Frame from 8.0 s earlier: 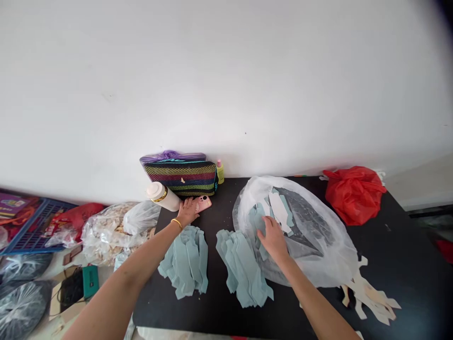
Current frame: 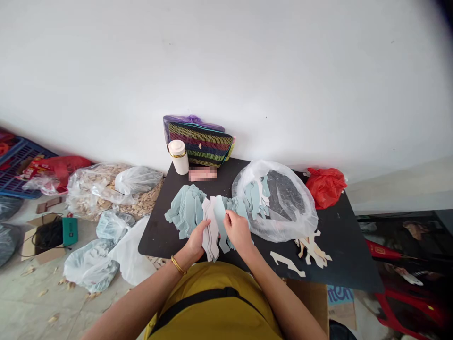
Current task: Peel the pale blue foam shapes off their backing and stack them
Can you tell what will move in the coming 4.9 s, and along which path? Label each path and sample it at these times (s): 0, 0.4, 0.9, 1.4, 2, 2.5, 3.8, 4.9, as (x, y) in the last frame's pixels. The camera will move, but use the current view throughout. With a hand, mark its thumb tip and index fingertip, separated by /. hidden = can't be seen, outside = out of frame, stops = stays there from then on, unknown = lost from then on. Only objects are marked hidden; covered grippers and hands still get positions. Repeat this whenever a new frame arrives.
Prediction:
small bunch of blue and white foam shapes: (210, 229) (203, 227) (199, 230) (201, 229) (198, 227) (176, 234) (186, 232) (220, 234)
pale blue foam shape: (222, 223) (247, 229) (246, 225) hidden hidden hidden hidden hidden
pale blue foam shape: hidden hidden hidden hidden (207, 224) (205, 222) (198, 209) hidden
pale blue foam shape: hidden hidden hidden hidden hidden hidden (220, 225) (242, 213)
left hand: (210, 221)/(215, 224) (207, 222)/(212, 218) (197, 221)/(206, 217) (201, 219)/(205, 213) (203, 216)/(205, 216) (180, 223)/(183, 220) (187, 219)/(192, 220) (213, 233)/(231, 236)
right hand: (228, 216)/(222, 215) (253, 223)/(248, 220) (248, 216)/(249, 210) (206, 226)/(205, 217) (207, 225)/(207, 219) (208, 220)/(207, 216) (227, 216)/(226, 219) (223, 214)/(219, 224)

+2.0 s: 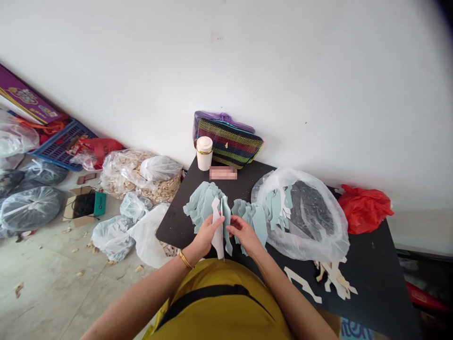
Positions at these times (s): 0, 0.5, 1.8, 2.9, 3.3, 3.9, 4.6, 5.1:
small bunch of blue and white foam shapes: (218, 227) (195, 229) (204, 229) (239, 238) (235, 224) (253, 226) hidden hidden
pale blue foam shape: (226, 225) (224, 222) (219, 208) hidden hidden hidden hidden hidden
pale blue foam shape: hidden hidden (239, 229) (264, 221) (264, 221) hidden hidden hidden
left hand: (224, 216)/(225, 216) (200, 218)/(203, 216) (207, 216)/(211, 217) (232, 236)/(252, 243) (229, 224)/(231, 226) (243, 231)/(244, 231) (271, 200)/(273, 198) unknown
right hand: (227, 226)/(226, 219) (226, 220)/(225, 216) (247, 220)/(244, 223) (244, 218)/(239, 227) (240, 216)/(238, 216) (259, 225)/(256, 223) (274, 201)/(282, 197) (277, 202)/(290, 197)

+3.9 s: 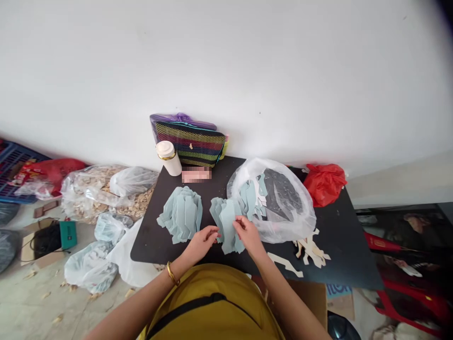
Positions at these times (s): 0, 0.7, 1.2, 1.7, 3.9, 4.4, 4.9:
thick bunch of blue and white foam shapes: hidden (245, 195) (245, 195) (245, 195) (260, 194) (285, 202) (221, 217)
translucent white plastic bag: (272, 200) (272, 200) (280, 201) (288, 202) (284, 207) stops
left hand: (217, 234)/(220, 232) (242, 195)/(244, 192) unknown
right hand: (234, 222)/(232, 221) (249, 194)/(256, 188) (252, 194)/(264, 187) (267, 192)/(276, 188) (270, 189)/(273, 184) (296, 194)/(293, 192) (226, 212)/(229, 197)

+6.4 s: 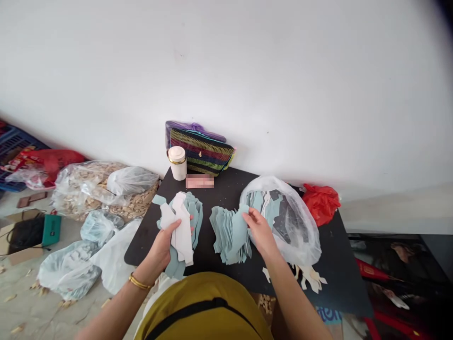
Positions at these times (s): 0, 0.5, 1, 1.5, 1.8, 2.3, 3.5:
thick bunch of blue and white foam shapes: (178, 232) (190, 242) (187, 247) (173, 248) (178, 244) (183, 246) (218, 228)
pale blue foam shape with white back: hidden hidden (199, 235) (222, 216) (194, 233) (200, 236) (190, 220)
left hand: (183, 221)/(187, 216) (193, 228)/(203, 226) (200, 227)/(204, 228) (178, 227)/(186, 227) (184, 222)/(185, 218) (194, 228)/(193, 224) (218, 236)/(212, 220)
right hand: (240, 214)/(239, 213) (246, 218)/(245, 216) (205, 213)/(206, 210) (227, 222)/(227, 220) (204, 253)/(195, 257) (206, 230)/(205, 221) (216, 230)/(213, 224)

